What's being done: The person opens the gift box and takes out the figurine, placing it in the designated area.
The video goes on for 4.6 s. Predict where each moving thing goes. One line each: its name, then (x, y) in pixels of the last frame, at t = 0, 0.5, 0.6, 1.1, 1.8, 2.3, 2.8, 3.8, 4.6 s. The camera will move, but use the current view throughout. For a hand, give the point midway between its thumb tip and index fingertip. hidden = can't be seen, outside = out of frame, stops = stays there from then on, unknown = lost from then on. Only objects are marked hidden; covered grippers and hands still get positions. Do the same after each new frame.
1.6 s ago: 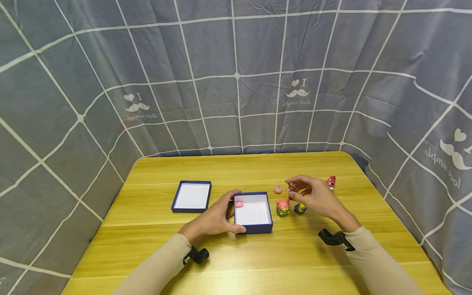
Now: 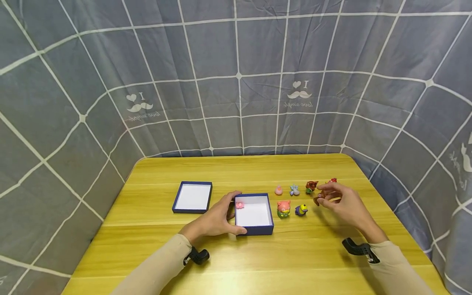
right hand: (315, 195) (314, 201) (314, 203) (314, 207) (314, 207) (310, 195) (270, 196) (238, 209) (239, 213)

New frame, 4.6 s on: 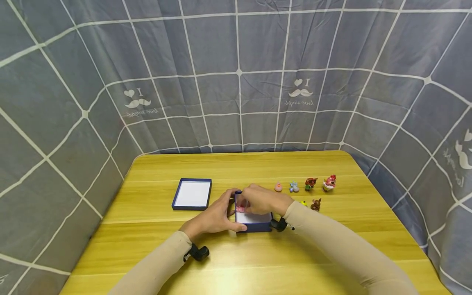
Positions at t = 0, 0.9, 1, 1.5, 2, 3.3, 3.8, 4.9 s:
small flat bright pink figurine: (240, 208) (242, 213) (243, 212) (246, 207) (253, 201) (274, 194) (290, 191) (331, 196)
right hand: (239, 211) (240, 214) (240, 213) (245, 209) (250, 205) (272, 196) (287, 193) (325, 198)

